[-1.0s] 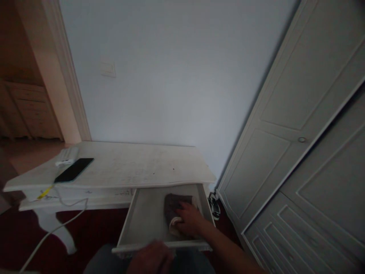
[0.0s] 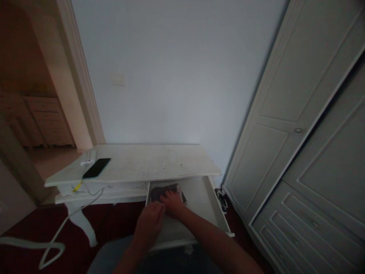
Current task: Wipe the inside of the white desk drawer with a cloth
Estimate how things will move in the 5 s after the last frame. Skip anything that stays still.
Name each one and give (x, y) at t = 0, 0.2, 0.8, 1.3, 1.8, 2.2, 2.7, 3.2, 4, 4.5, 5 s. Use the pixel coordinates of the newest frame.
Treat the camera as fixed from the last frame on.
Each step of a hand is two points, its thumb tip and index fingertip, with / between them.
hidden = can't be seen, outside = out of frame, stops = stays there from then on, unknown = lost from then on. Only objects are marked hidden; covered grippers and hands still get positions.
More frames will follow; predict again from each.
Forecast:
gray-brown patterned cloth: (167, 194) (186, 195) (171, 197) (175, 227) (164, 235) (187, 239) (166, 236) (197, 233) (175, 234) (170, 234) (205, 229)
left hand: (162, 208)/(166, 209) (155, 193)/(151, 182) (154, 192)/(147, 186) (151, 194)/(148, 184) (147, 197)/(148, 183) stops
right hand: (163, 208)/(160, 199) (185, 201)/(184, 193) (158, 191)/(161, 186) (180, 234)/(178, 231) outside/(147, 248) (184, 265)/(183, 241) (141, 268)/(142, 246) (195, 253)/(191, 231) (167, 266)/(169, 241) (144, 265)/(146, 240) (200, 245)/(200, 229)

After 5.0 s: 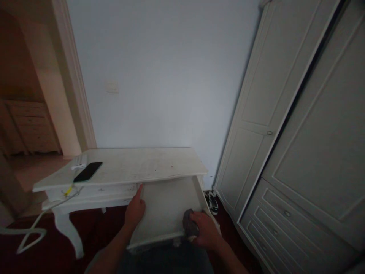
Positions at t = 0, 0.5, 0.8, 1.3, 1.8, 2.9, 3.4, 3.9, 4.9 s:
gray-brown patterned cloth: (193, 225) (151, 237) (178, 230) (165, 233) (176, 230) hidden (159, 232) (186, 225) (145, 235)
left hand: (140, 200)/(140, 186) (140, 201)/(140, 186) (141, 200)/(140, 186) (142, 198)/(141, 186) (141, 200)/(140, 186) (140, 200)/(140, 186) (140, 200)/(139, 186) (141, 200)/(140, 186) (129, 233)/(130, 227)
right hand: (188, 239)/(188, 225) (136, 271)/(138, 239) (171, 255)/(171, 231) (148, 262)/(153, 233) (168, 257)/(171, 232) unknown

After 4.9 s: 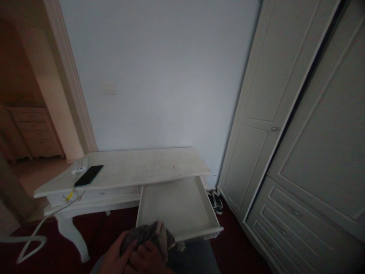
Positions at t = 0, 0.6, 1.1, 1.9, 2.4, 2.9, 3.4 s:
gray-brown patterned cloth: (148, 238) (142, 242) (142, 230) (143, 214) (145, 199) (144, 216) (146, 202)
left hand: (132, 236)/(133, 230) (129, 230)/(125, 219) unknown
right hand: (121, 269)/(124, 263) (164, 255)/(165, 235) (163, 254)/(166, 237) (165, 251)/(167, 238) stops

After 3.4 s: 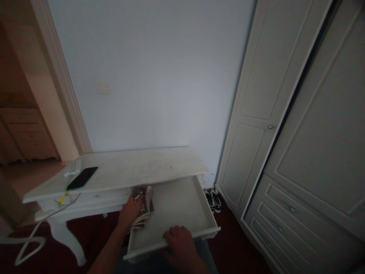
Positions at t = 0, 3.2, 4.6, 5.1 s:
gray-brown patterned cloth: (142, 203) hidden (166, 247) (159, 265)
right hand: (162, 254)/(165, 241) (160, 255)/(164, 242) (184, 249)/(175, 233) (182, 264)/(174, 240)

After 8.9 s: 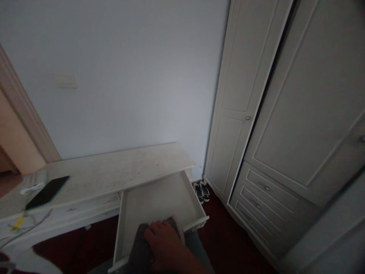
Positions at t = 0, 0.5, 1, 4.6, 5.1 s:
gray-brown patterned cloth: (153, 242) (169, 236) (176, 227) (202, 217) (167, 238)
right hand: (146, 270)/(147, 236) (158, 265)/(158, 230) (171, 235)/(175, 220) (198, 225)/(200, 223) outside/(152, 256)

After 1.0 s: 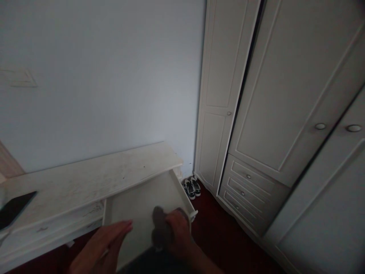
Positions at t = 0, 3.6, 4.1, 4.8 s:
gray-brown patterned cloth: (166, 227) (191, 212) (157, 240) (176, 233)
left hand: (127, 230)/(128, 225) (147, 232)/(147, 239) (140, 226)/(144, 229) (149, 225)/(148, 233)
right hand: (161, 236)/(164, 221) (187, 222)/(189, 218) outside/(142, 261) (173, 246)/(168, 225)

